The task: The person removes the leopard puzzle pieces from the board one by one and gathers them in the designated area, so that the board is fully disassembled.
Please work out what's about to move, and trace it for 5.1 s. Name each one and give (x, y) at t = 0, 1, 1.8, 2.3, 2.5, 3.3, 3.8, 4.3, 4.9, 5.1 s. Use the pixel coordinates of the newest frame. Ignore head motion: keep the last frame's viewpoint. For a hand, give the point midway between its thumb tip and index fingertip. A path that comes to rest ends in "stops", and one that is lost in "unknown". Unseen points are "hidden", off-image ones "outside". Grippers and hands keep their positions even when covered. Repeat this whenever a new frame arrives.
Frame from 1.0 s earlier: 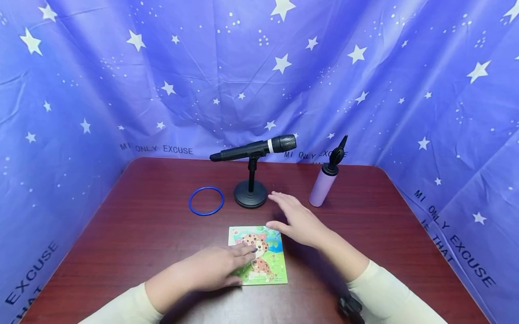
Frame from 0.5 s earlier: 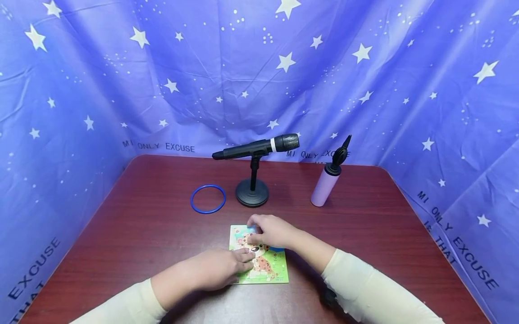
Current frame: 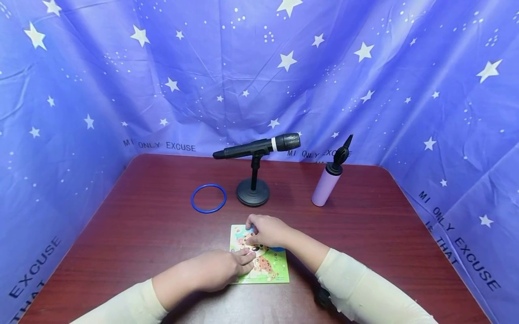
sky-blue corner puzzle piece with leopard ear: (242, 236) (243, 234) (244, 232) (251, 227) (263, 224) (294, 232) stops
right hand: (250, 237) (246, 237) (245, 236) (253, 228) (266, 222) (295, 225) (293, 222) (257, 234) (256, 241) (256, 240)

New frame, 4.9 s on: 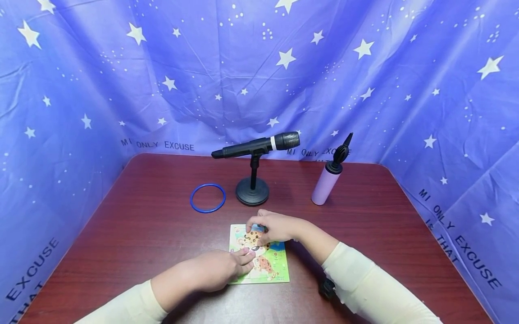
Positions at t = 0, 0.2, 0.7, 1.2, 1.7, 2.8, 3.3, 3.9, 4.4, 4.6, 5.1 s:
leopard forehead puzzle piece: (255, 234) (255, 234) (257, 234) (256, 234) (282, 217) (313, 232) stops
right hand: (256, 241) (255, 239) (255, 230) (258, 231) (283, 214) (317, 227) (307, 218) (270, 241) (271, 240) (271, 240) (271, 228)

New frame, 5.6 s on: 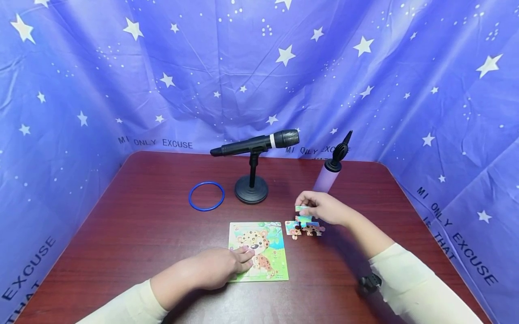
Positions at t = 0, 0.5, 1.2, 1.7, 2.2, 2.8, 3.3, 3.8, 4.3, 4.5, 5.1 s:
leafy blue corner puzzle piece: (303, 215) (328, 226) stops
blue and green edge puzzle piece: (275, 248) (275, 248) (275, 248) (275, 248) (275, 248) (275, 247) (274, 246) (291, 241) (324, 248) (331, 248) (335, 247)
right hand: (303, 211) (328, 221) (331, 225) (303, 223) (274, 251) (273, 251) (273, 248) (293, 236) (326, 243) (334, 243) (343, 249)

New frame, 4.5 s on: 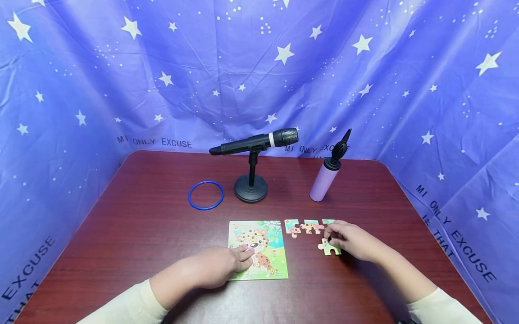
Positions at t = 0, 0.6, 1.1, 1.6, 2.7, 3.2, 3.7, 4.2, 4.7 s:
leopard face puzzle piece: (256, 246) (256, 246) (256, 246) (256, 246) (256, 245) (255, 244) (272, 239) (304, 238) (317, 243)
right hand: (333, 242) (343, 247) (336, 239) (278, 244) (266, 254) (265, 242) (282, 234) (316, 232) (327, 240)

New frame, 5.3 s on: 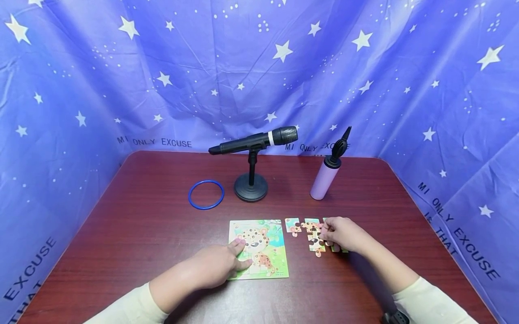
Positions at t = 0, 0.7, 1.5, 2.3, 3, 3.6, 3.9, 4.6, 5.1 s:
green edge puzzle piece with leopard cheek: (239, 244) (239, 244) (239, 244) (242, 246) (282, 240) (297, 245) stops
right hand: (327, 238) (287, 233) (257, 257) (256, 252) (297, 240) (312, 247) (311, 245) (280, 263) (278, 263)

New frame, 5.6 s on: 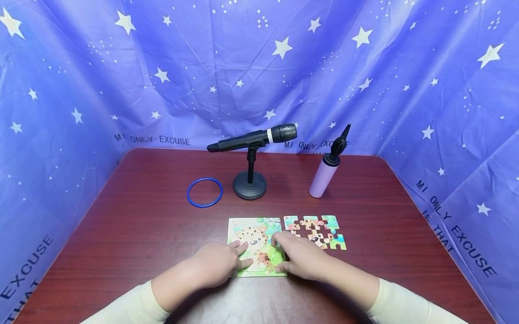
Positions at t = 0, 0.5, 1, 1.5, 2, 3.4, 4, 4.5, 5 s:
grass-green corner puzzle piece with leopard tail: (275, 260) (280, 257) (318, 251) (343, 267) (343, 264) (343, 261) (343, 261) (343, 261) hidden
leopard body and paws puzzle piece: (258, 263) (258, 263) (258, 263) (258, 263) (258, 263) (258, 263) (256, 262) (256, 260) (275, 253)
right hand: (277, 260) (284, 247) (323, 243) (347, 259) (350, 259) (264, 262) (264, 264) (263, 264) (285, 249)

